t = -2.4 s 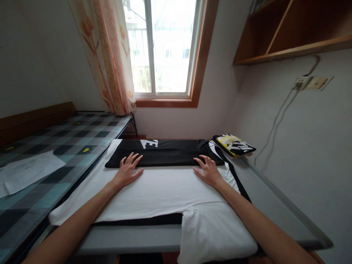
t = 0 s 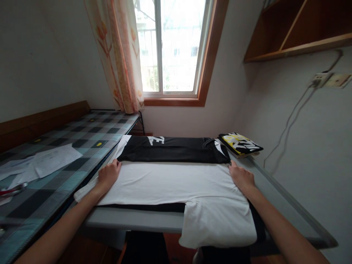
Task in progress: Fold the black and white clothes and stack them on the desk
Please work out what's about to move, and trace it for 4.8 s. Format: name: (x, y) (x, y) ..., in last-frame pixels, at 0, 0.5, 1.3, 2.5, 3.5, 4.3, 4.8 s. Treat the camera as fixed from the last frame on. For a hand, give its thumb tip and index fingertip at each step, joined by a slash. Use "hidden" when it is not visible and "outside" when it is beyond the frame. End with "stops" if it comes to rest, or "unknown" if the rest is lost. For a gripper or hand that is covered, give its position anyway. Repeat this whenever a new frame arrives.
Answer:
black Nike T-shirt: (173, 150) (173, 150) (171, 151) (176, 157) (171, 157) (171, 157) (171, 163)
white T-shirt: (172, 184) (172, 183) (169, 187) (173, 202) (172, 207) stops
left hand: (121, 163)/(117, 165) (113, 162)/(112, 163) (111, 166)/(112, 170) (158, 163)/(159, 155) (139, 154)/(135, 150) (138, 159)/(137, 151) (135, 165)/(135, 155)
right hand: (230, 167)/(231, 164) (230, 166)/(231, 163) (232, 168)/(232, 165) (218, 169)/(219, 164) (206, 159)/(208, 154) (206, 162)/(208, 155) (209, 170)/(210, 162)

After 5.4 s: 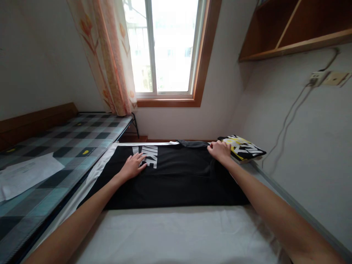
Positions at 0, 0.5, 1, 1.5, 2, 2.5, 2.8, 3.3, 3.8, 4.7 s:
left hand: (146, 164)/(147, 156) (151, 163)/(152, 156) (151, 163)/(153, 156) (151, 162)/(153, 156) (152, 161)/(153, 156) (151, 161)/(153, 156) (163, 155)/(162, 154) (181, 149)/(181, 146) (178, 148)/(181, 144) (187, 155)/(188, 148)
right hand: (208, 146)/(210, 148) (204, 154)/(209, 158) (197, 140)/(198, 141) (193, 140)/(194, 142) (194, 138)/(192, 139) (199, 148)/(196, 148) (209, 155)/(209, 154) (207, 150)/(205, 148) (211, 148)/(208, 146) (194, 150)/(193, 145)

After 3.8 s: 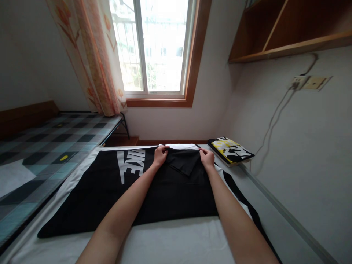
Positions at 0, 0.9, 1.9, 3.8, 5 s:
left hand: (167, 151)/(170, 147) (176, 159)/(177, 151) (117, 153)/(116, 151) (80, 184)/(86, 185) (104, 171)/(101, 163)
right hand: (201, 151)/(198, 149) (184, 153)/(183, 148) (198, 154)/(197, 151) (217, 176)/(212, 177) (193, 168)/(198, 161)

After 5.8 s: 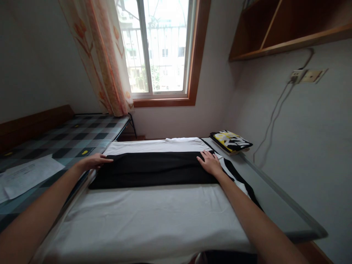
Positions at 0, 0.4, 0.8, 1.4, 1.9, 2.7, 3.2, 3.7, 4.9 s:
black Nike T-shirt: (159, 169) (159, 169) (166, 169) (179, 168) stops
right hand: (198, 157)/(201, 153) (198, 157)/(201, 153) (198, 158)/(200, 153) (199, 157)/(200, 152) (186, 159)/(186, 159) (165, 162)/(169, 165) (166, 162)/(169, 165) (166, 164)/(170, 167) (181, 155)/(183, 151)

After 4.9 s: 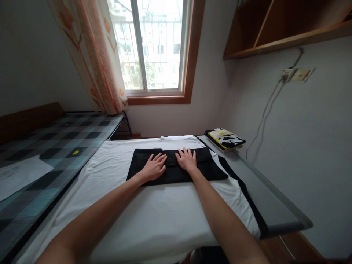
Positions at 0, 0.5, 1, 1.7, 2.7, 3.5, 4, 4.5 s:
black Nike T-shirt: (174, 166) (175, 166) (176, 166) (176, 166) (162, 167) stops
right hand: (176, 154)/(178, 150) (184, 154)/(187, 150) (203, 152)/(203, 146) (202, 155)/(205, 154) (172, 156)/(171, 150) (166, 158)/(167, 151) (173, 151)/(170, 148) (175, 156)/(174, 151)

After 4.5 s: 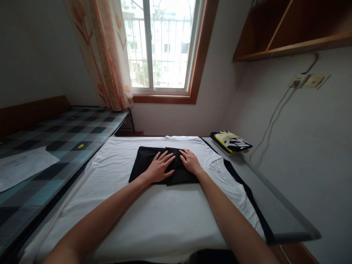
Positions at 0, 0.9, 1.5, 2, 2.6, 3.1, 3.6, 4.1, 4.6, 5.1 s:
black Nike T-shirt: (165, 166) (165, 166) (165, 166) (171, 164) (169, 164) (170, 164) (182, 163) (170, 163) (168, 164) (166, 165)
left hand: (174, 171)/(176, 157) (159, 159)/(157, 151) (157, 160)/(155, 150) (172, 175)/(176, 162) (172, 168)/(174, 158) (172, 173)/(175, 162) (172, 173)/(176, 164) (160, 146)/(166, 145) (162, 161)/(165, 152) (157, 152)/(157, 150)
right hand: (180, 156)/(179, 151) (184, 155)/(184, 157) (182, 158)/(185, 153) (187, 156)/(189, 151) (185, 157)/(189, 151) (186, 156)/(188, 155) (200, 157)/(200, 155) (187, 141)/(182, 138) (170, 162)/(170, 151) (168, 165)/(168, 154)

